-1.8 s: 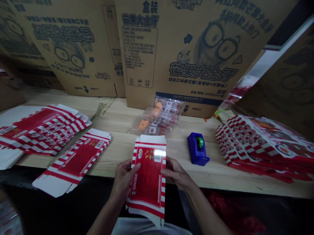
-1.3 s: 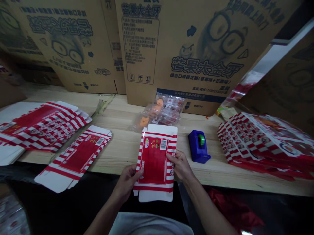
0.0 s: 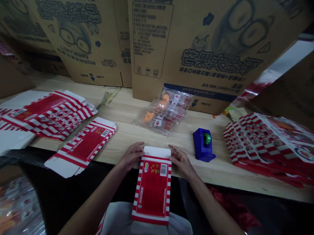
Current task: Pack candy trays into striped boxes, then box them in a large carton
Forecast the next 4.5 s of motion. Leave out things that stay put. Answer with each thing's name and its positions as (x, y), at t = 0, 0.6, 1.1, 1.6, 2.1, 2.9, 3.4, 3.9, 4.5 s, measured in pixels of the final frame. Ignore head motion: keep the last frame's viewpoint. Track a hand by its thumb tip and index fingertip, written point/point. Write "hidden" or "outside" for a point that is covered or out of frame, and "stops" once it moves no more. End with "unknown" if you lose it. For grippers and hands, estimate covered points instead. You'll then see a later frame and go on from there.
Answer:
red and white striped box: (153, 188) (153, 189) (153, 192) (154, 193) (155, 191) (155, 191) (157, 189) (157, 189) (138, 193)
left hand: (147, 153)/(147, 145) (148, 156)/(149, 154) (148, 158)/(150, 164) (148, 162)/(150, 161) (150, 158)/(149, 162) (152, 162)/(151, 159) (154, 162)/(152, 157) (154, 160)/(152, 156) (161, 165)/(162, 163)
right hand: (169, 157)/(168, 147) (168, 159)/(169, 158) (169, 165)/(167, 164) (166, 165)/(167, 165) (170, 161)/(171, 165) (182, 165)/(182, 157) (213, 149)/(210, 152) unknown

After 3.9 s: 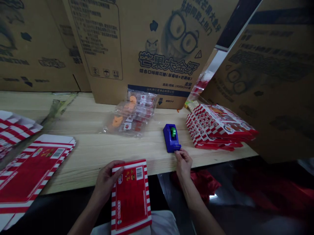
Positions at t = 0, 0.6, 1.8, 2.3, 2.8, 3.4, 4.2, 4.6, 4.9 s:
red and white striped box: (131, 197) (108, 212) (111, 166) (93, 177) (96, 178) (100, 176) (107, 168) (127, 198) (128, 206)
clear wrapped candy tray: (136, 111) (136, 111) (135, 110) (142, 145) (141, 149) (139, 154) (137, 161) hidden hidden
left hand: (125, 168)/(123, 163) (131, 170)/(133, 168) (104, 182)/(102, 154) (104, 184)/(101, 156) (107, 187)/(105, 159) (110, 187)/(108, 157) (121, 176)/(108, 151) (118, 176)/(112, 159) (121, 184)/(119, 168)

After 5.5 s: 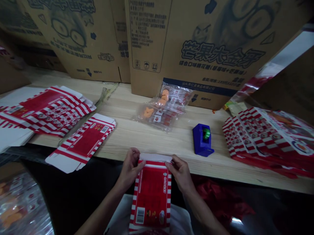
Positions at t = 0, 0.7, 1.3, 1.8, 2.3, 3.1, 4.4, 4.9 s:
red and white striped box: (152, 195) (151, 195) (152, 197) (154, 188) (153, 187) (159, 196) outside outside
left hand: (146, 161)/(142, 155) (144, 161)/(144, 162) (149, 164)/(149, 166) (155, 161)/(152, 165) (154, 160)/(151, 163) (164, 162)/(161, 163) unknown
right hand: (166, 163)/(166, 159) (163, 160)/(163, 163) (166, 167)/(165, 170) (212, 145)/(210, 148) unknown

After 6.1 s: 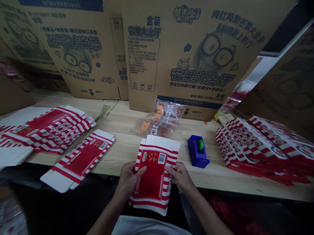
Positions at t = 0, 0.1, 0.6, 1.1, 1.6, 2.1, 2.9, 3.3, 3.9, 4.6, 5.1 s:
red and white striped box: (153, 175) (155, 174) (151, 187) (153, 189) (153, 196) (153, 200) (154, 201) (156, 197) (156, 197) (155, 188) (139, 192)
left hand: (147, 167)/(147, 166) (148, 171)/(148, 171) (144, 164)/(143, 151) (145, 158)/(144, 161) (145, 168)/(148, 167) (149, 163)/(141, 174) (147, 174)/(150, 171) (150, 169)/(151, 172) (149, 175)/(151, 172) (147, 160)/(146, 156) (152, 158)/(151, 159)
right hand: (164, 166)/(161, 166) (166, 165)/(163, 164) (164, 173)/(162, 165) (166, 161)/(166, 161) (168, 171)/(164, 169) (162, 168)/(163, 167) (165, 177)/(159, 170) (166, 170)/(168, 173) (170, 177)/(169, 174) (205, 155)/(204, 157) unknown

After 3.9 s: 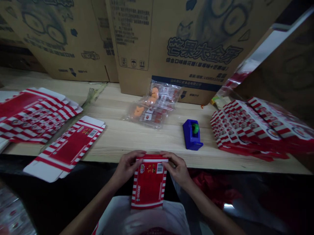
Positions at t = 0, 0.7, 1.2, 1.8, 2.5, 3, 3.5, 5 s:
red and white striped box: (149, 181) (147, 173) (131, 178) (130, 187) (129, 158) (127, 157) (120, 155) (122, 156)
clear wrapped candy tray: (146, 116) (146, 116) (146, 116) (146, 116) (146, 115) (147, 112) (161, 126) (159, 147)
left hand: (142, 161)/(144, 158) (140, 147)/(139, 143) (145, 145)/(144, 146) (150, 154)/(147, 155) (103, 146)/(100, 145) (123, 179)/(138, 146) (127, 167)/(129, 139) (131, 167)/(133, 140)
right hand: (164, 162)/(163, 158) (199, 139)/(197, 141) unknown

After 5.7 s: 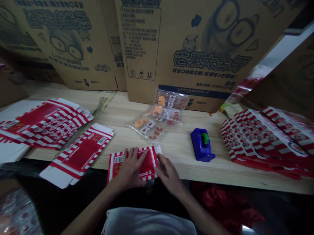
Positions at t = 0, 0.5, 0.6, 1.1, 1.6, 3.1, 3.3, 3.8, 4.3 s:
red and white striped box: (134, 166) (152, 180) (150, 189) (153, 199) (151, 203) (155, 205) (156, 204) (156, 203) (159, 209)
left hand: (143, 180)/(146, 150) (152, 173)/(138, 149) (146, 172)/(139, 153) (150, 175)/(147, 172) (145, 169)/(145, 164) (153, 172)/(153, 174) (155, 172)/(154, 175) (154, 171)/(152, 174) (159, 171)/(157, 174)
right hand: (159, 164)/(160, 152) (165, 168)/(172, 164) (168, 169)/(172, 160) (168, 172)/(168, 174) (165, 171)/(162, 169) (196, 163)/(197, 158) (211, 151)/(212, 152) (214, 161)/(212, 162) (212, 168)/(210, 171)

